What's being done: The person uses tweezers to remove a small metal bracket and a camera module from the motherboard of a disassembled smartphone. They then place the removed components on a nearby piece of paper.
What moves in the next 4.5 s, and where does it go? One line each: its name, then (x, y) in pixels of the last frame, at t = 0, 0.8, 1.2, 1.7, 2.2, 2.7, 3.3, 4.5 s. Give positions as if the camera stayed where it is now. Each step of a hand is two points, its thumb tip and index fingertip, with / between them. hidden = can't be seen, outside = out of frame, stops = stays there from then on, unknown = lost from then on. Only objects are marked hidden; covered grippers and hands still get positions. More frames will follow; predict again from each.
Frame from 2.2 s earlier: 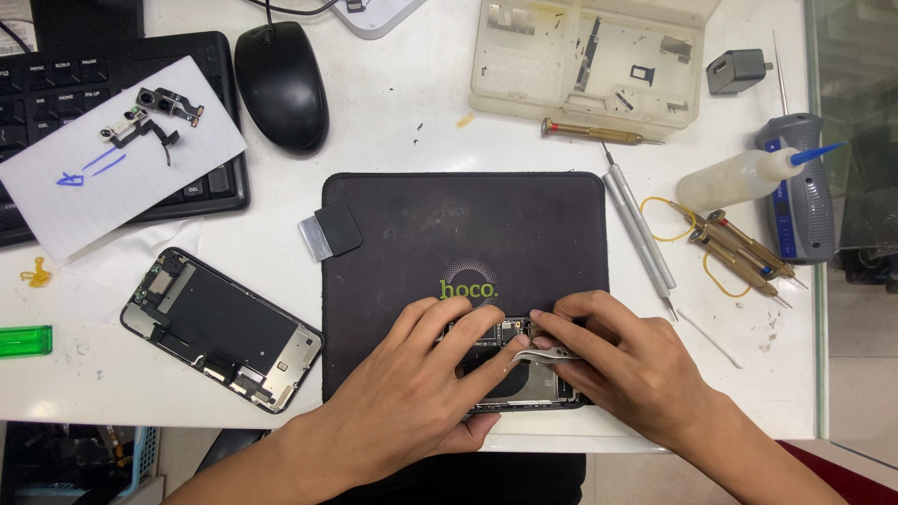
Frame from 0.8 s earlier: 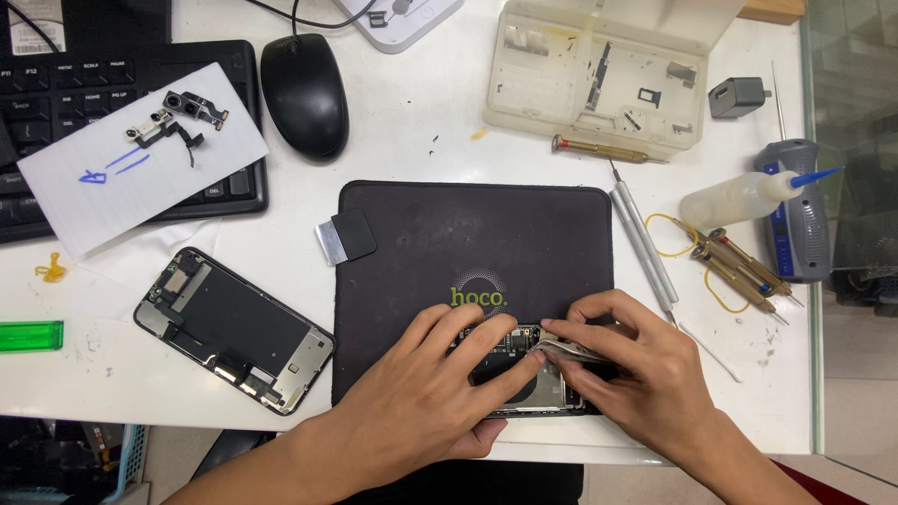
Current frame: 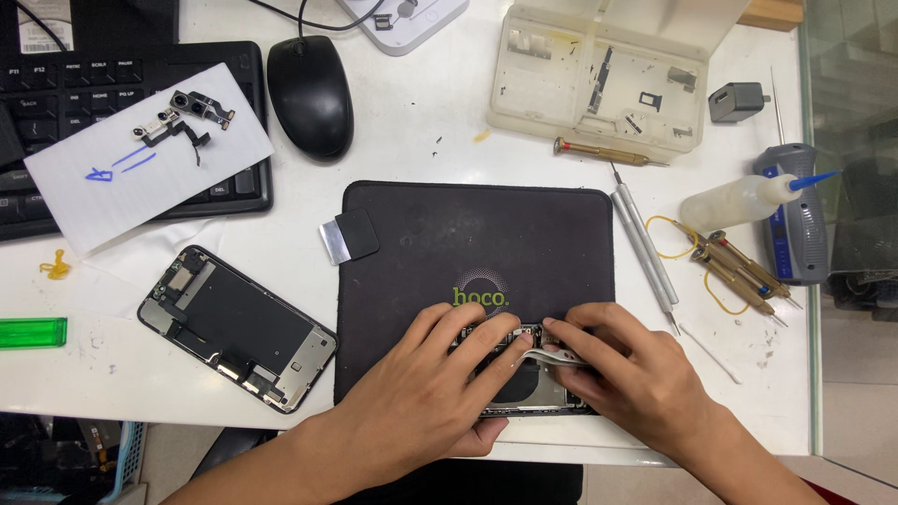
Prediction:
curved metal tweezers: (570, 359) (571, 355) (572, 350) (577, 351) (577, 350) (576, 352) (608, 311) (618, 312)
small square silver metal module: hidden hidden (548, 331) (550, 334) (548, 333) (556, 332) (566, 331) (570, 328)
left hand: (497, 428)/(521, 341) (495, 422)/(528, 360) (496, 424)/(529, 355) (499, 423)/(521, 339) (499, 425)/(521, 340) (498, 423)/(520, 339) (494, 424)/(517, 341) (513, 427)/(524, 329)
right hand: (558, 369)/(550, 321) (564, 363)/(545, 318) (560, 358)/(552, 314) (567, 358)/(552, 313) (559, 353)/(555, 311) (555, 355)/(556, 318) (569, 330)/(566, 328) (579, 325)/(573, 319)

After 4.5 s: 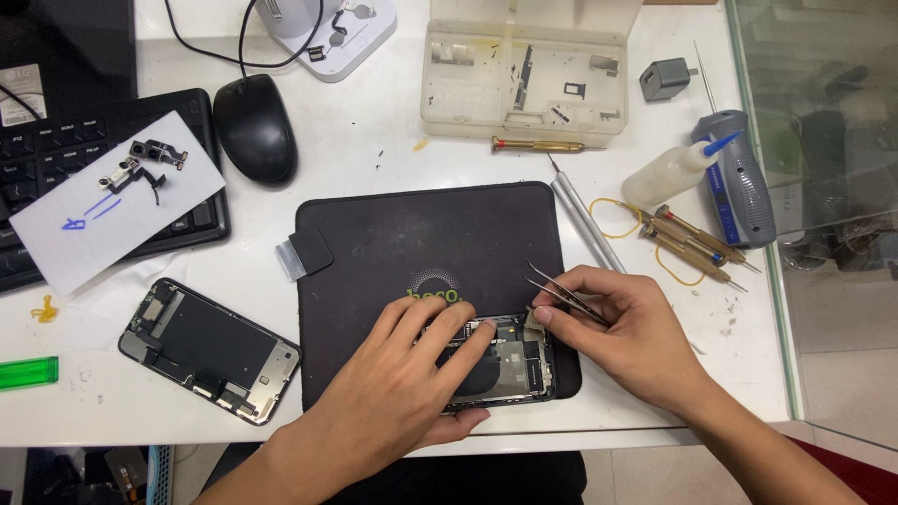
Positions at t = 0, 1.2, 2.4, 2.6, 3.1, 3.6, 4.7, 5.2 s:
curved metal tweezers: (581, 300) (568, 307) (538, 402) (557, 393) (562, 395) (559, 393) (551, 377) (551, 370)
small square silver metal module: (535, 321) (533, 325) (551, 304) stops
left hand: (483, 423)/(483, 326) (491, 418)/(483, 325) (483, 413)/(471, 312) (488, 420)/(480, 321) (478, 427)/(480, 326) (436, 408)/(453, 330) (487, 422)/(465, 335) (475, 427)/(465, 336)
right hand: (544, 317)/(539, 312) (539, 320)/(532, 313) (518, 380)/(496, 336) (523, 371)/(502, 327) (529, 374)/(513, 329) (528, 370)/(511, 328) (524, 356)/(502, 326) (530, 349)/(501, 325)

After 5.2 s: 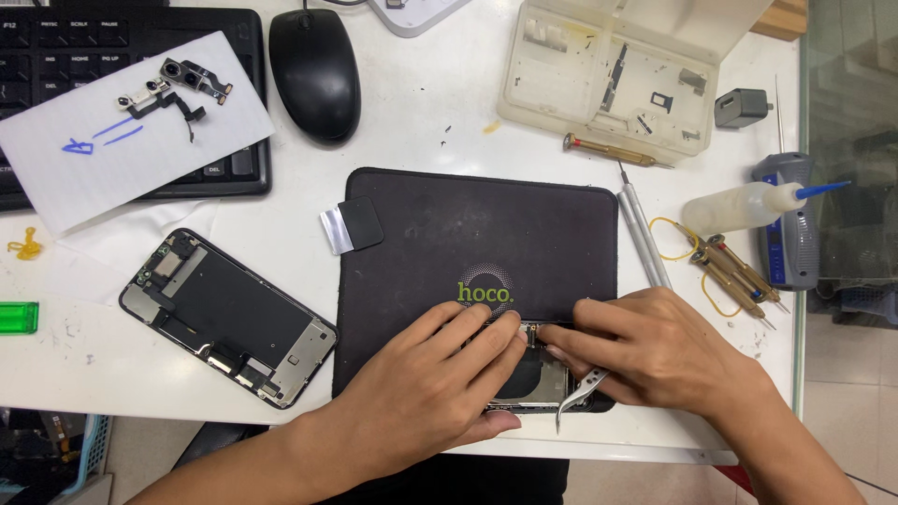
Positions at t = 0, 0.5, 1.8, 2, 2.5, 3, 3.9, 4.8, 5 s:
curved metal tweezers: (592, 382) (583, 379) (583, 380) (583, 383) (581, 367) (582, 366) (684, 333) (686, 307) (686, 307)
small square silver metal module: (587, 311) (587, 311) (587, 311) (587, 311) (587, 311) (587, 311) (587, 311) (598, 311) (568, 340)
left hand: (513, 432)/(515, 337) (512, 432)/(512, 340) (513, 432)/(520, 349) (510, 430)/(519, 348) (508, 429)/(516, 346) (507, 426)/(520, 345) (504, 420)/(540, 347) (492, 426)/(534, 351) (492, 430)/(533, 355)
right hand: (568, 356)/(545, 328) (565, 349)/(546, 326) (555, 356)/(549, 337) (557, 356)/(550, 337) (558, 349)/(548, 332) (562, 349)/(547, 335) (674, 351)/(684, 322) (608, 327)/(616, 298) (577, 357)/(585, 328)

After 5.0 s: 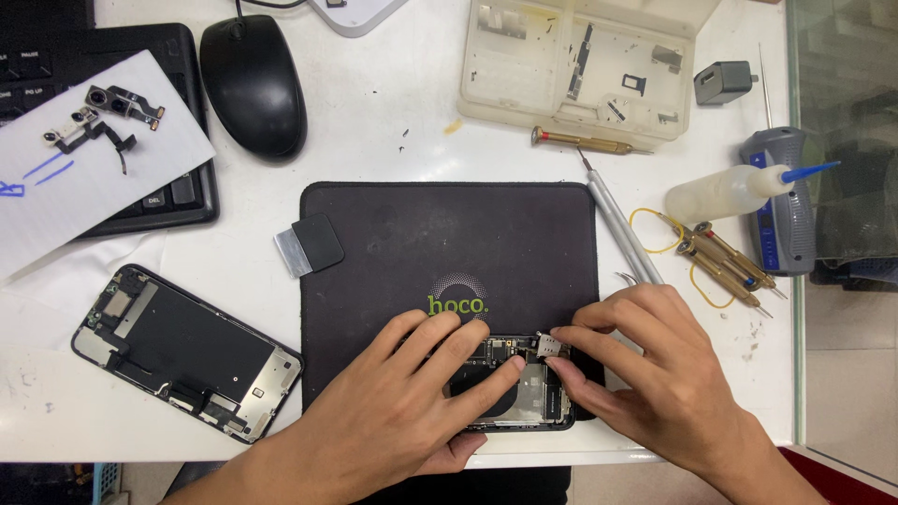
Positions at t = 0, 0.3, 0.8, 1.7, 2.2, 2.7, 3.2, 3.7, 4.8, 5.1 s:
curved metal tweezers: (631, 285) (631, 285) (631, 285) (631, 285) (631, 285) (631, 285) (631, 285) (631, 285) (652, 329) (634, 313)
small square silver metal module: (549, 345) (539, 353) (533, 354) (532, 357) (528, 355) (528, 355) (522, 357) (523, 357) hidden hidden
left hand: (474, 447)/(510, 366) (482, 452)/(510, 369) (484, 453)/(493, 359) (484, 453)/(495, 363) (484, 453)/(492, 362) (481, 453)/(491, 363) (482, 452)/(489, 362) (480, 457)/(487, 362) (509, 372)/(525, 334) (515, 371)/(524, 337)
right hand: (557, 364)/(562, 335) (544, 369)/(548, 339) (542, 373)/(541, 341) (540, 379)/(548, 341) (536, 375)/(543, 343) (537, 378)/(555, 337) (524, 376)/(537, 344) (526, 374)/(540, 342) (639, 339)/(652, 312) (618, 354)/(627, 324)

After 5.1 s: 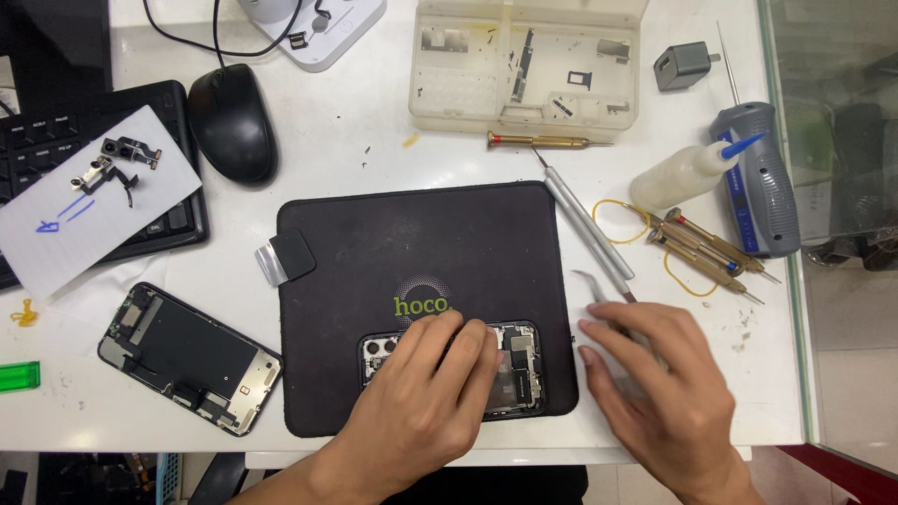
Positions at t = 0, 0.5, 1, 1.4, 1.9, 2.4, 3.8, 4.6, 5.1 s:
left hand: (480, 367)/(483, 334) (499, 360)/(483, 344) (486, 362)/(487, 338) (473, 373)/(483, 335) (468, 400)/(465, 358) (474, 409)/(474, 345) (446, 384)/(463, 340) (438, 360)/(430, 353) (443, 382)/(421, 369)
right hand: (588, 350)/(588, 318) (521, 392)/(519, 334) (523, 392)/(519, 335) (521, 391)/(499, 338) (514, 384)/(505, 336) (507, 377)/(503, 336) (517, 382)/(496, 339) (520, 371)/(497, 333) (523, 371)/(500, 334)

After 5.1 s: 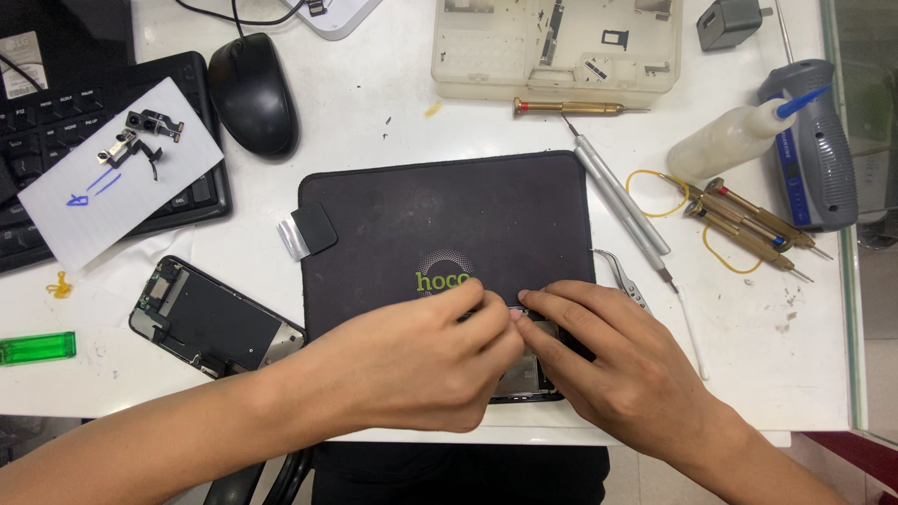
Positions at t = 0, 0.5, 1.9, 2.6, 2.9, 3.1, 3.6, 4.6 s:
left hand: (460, 362)/(437, 349) (455, 351)/(448, 340) (459, 372)/(446, 341) (449, 370)/(460, 339) (459, 367)/(462, 339) (461, 367)/(447, 349) (474, 352)/(472, 333) (485, 422)/(472, 329)

